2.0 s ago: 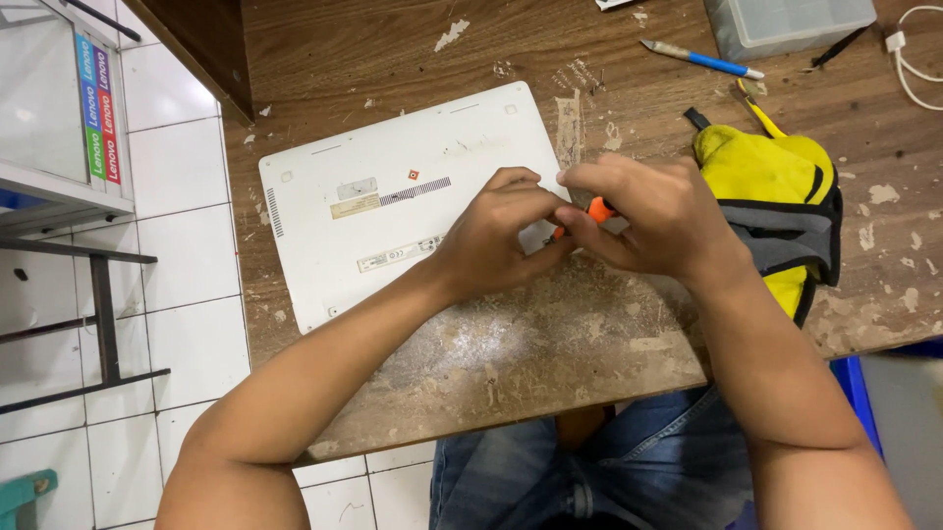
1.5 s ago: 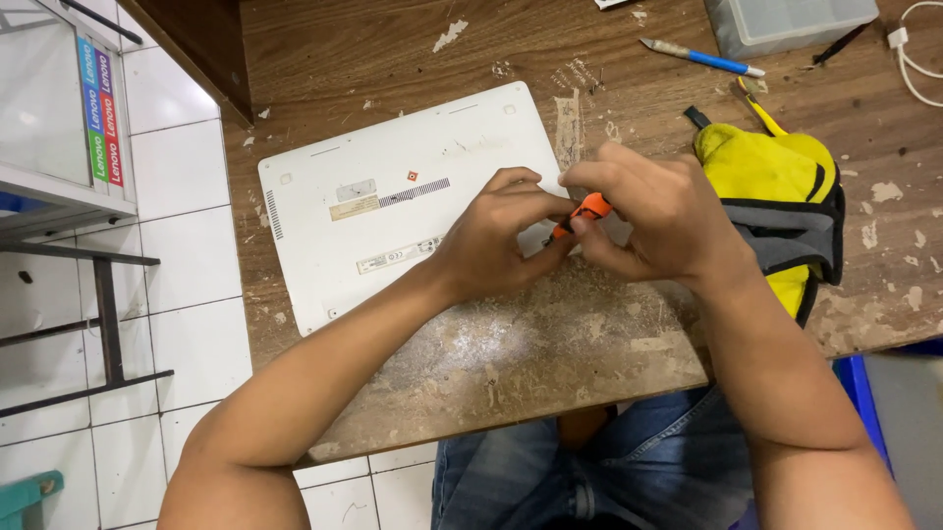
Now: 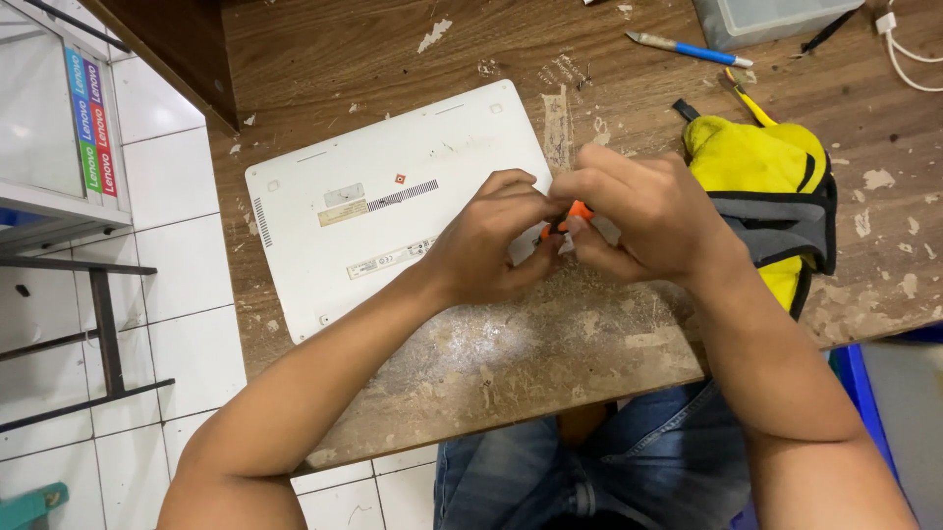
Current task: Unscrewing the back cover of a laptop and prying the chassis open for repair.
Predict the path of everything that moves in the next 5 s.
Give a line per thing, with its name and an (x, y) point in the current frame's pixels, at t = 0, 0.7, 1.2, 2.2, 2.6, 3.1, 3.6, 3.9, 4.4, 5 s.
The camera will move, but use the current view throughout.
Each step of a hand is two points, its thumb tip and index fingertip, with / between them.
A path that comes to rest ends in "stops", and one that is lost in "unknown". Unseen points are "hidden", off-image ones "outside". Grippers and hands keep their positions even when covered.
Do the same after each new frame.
orange and black screwdriver: (575, 213) (577, 208) (578, 204) (573, 217) (576, 212) (577, 213) (585, 212) (592, 208) (602, 204) (589, 201)
left hand: (569, 242)/(569, 224) (568, 238)/(559, 221) (567, 237)/(560, 221) (573, 243)/(557, 232) (563, 237)/(568, 224) (563, 232)/(555, 221) (517, 213)/(546, 212) (521, 221)/(546, 217) (540, 244)/(548, 223) (460, 215)/(479, 225)
right hand: (566, 217)/(543, 189) (552, 209)/(541, 182) (556, 208)/(550, 182) (557, 219)/(543, 195) (564, 214)/(551, 198) (559, 210)/(548, 193) (577, 202)/(572, 182) (583, 191)/(583, 174) (606, 189)/(617, 168) (602, 182)/(619, 165)

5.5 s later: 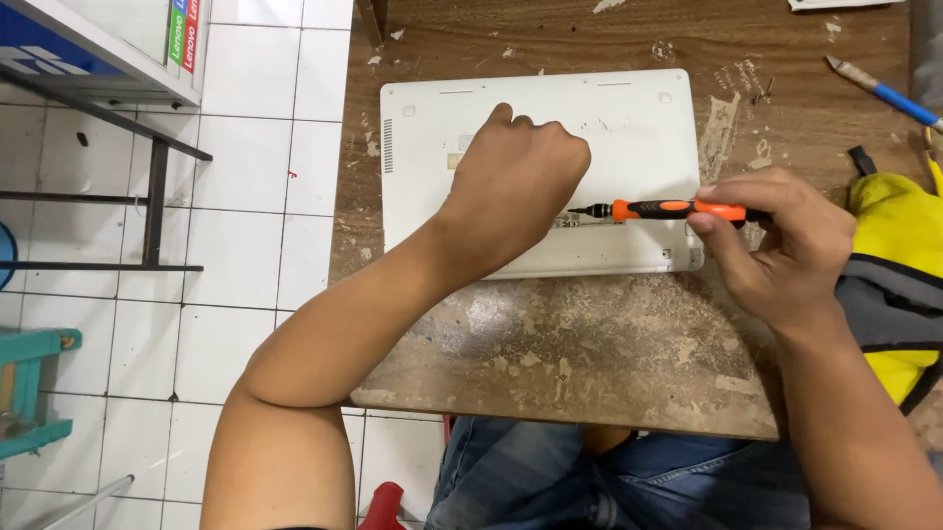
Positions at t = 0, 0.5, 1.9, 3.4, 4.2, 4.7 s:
orange and black screwdriver: (670, 211) (695, 198) (715, 323) (695, 298) (677, 287) (672, 276)
left hand: (497, 181)/(536, 199) (663, 225)/(669, 203) (702, 328)/(682, 295) (690, 301)/(678, 282) (680, 298)/(666, 280) (674, 289)/(646, 271)
right hand: (694, 207)/(713, 196) (712, 209)/(717, 182) (518, 168)/(512, 167) (691, 144)/(690, 142) (772, 127)/(758, 110) (702, 199)/(723, 118)

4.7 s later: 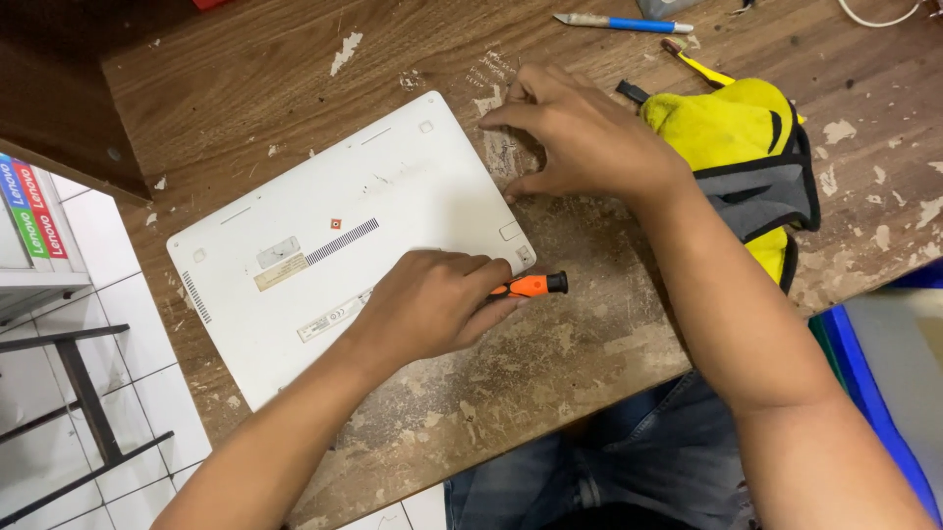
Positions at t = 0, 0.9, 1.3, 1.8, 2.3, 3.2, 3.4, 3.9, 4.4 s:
white laptop: (351, 253) (316, 274) stops
orange and black screwdriver: (511, 287) (493, 276) (492, 275) (493, 275) (494, 277) (504, 285) (506, 282) (465, 269) (534, 282)
left hand: (517, 300)/(490, 293) (503, 289)/(486, 265) (502, 284)/(480, 270) (500, 289)/(492, 263) (499, 286)/(486, 269) (506, 288)/(476, 285) (507, 293)/(478, 282) (501, 285)/(440, 281) (523, 294)/(524, 270)
right hand: (512, 198)/(487, 121) (517, 201)/(479, 120) (569, 162)/(572, 118) (515, 159)/(503, 153) (642, 46)/(612, 39) (576, 162)/(556, 133) (547, 172)/(522, 151) (528, 154)/(520, 154) (532, 138)/(526, 132)

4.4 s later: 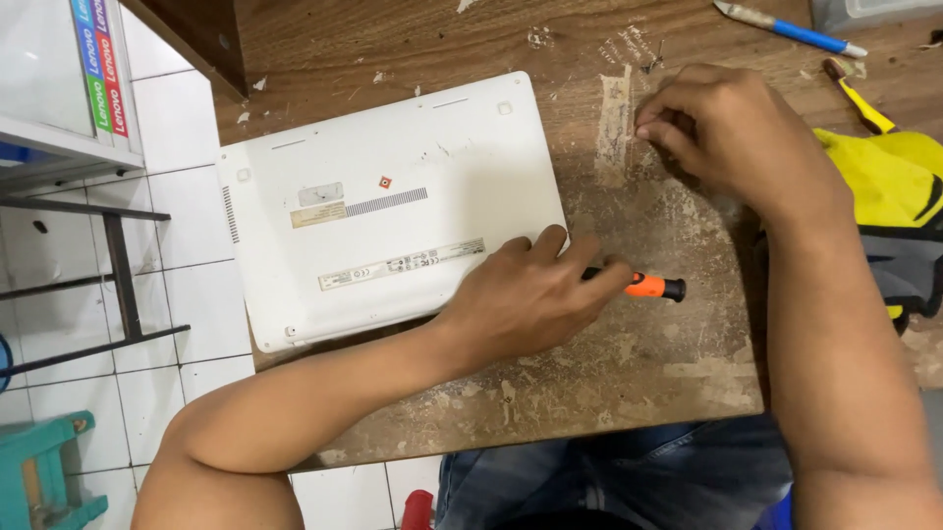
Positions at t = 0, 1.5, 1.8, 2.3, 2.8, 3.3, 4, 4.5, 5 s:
white laptop: (393, 213) (393, 213) (393, 213) (393, 213) (393, 213) (382, 205) (343, 218) (318, 241) (335, 226)
orange and black screwdriver: (619, 281) (513, 130) (517, 129) (485, 196) (638, 219) (655, 249) (680, 192) stops
left hand: (603, 290)/(614, 267) (468, 140)/(501, 177) (471, 133)/(497, 179) (448, 200)/(474, 226) (383, 207)/(340, 142) (262, 171)/(237, 186) (164, 169)/(165, 226) (86, 178)/(101, 271) (68, 179)/(103, 257)
right hand: (653, 130)/(648, 122) (685, 120)/(640, 108) (670, 109)/(629, 102) (553, 229)/(529, 168) (569, 167)/(611, 202) (580, 174)/(609, 182) (520, 246)/(516, 206) (480, 284)/(487, 249) (486, 279)/(515, 220)

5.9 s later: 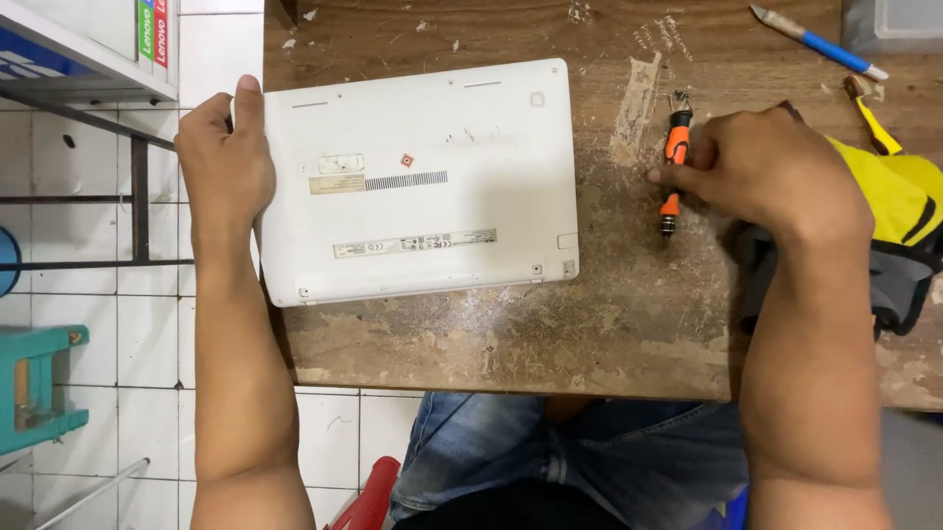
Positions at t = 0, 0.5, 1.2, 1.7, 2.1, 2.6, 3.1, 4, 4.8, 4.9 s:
white laptop: (413, 183) (413, 187) (417, 197) (417, 211) (412, 215) (427, 217) (444, 212) stops
orange and black screwdriver: (673, 171) (700, 180) (751, 173) (685, 193) (625, 199) (613, 203) stops
left hand: (241, 78)/(213, 145) (260, 87)/(226, 149) (284, 98)/(253, 168) (292, 109)/(258, 186) (299, 113)/(266, 178) (330, 125)/(274, 138) (385, 146)/(353, 102) stops
right hand: (661, 173)/(713, 192) (691, 189)/(738, 202) (732, 177)/(777, 209) (675, 205)/(706, 205) (618, 172)/(653, 220) (632, 141)/(696, 80) (609, 94)/(668, 25) (641, 7)/outside outside/(652, 8) outside/(655, 3)

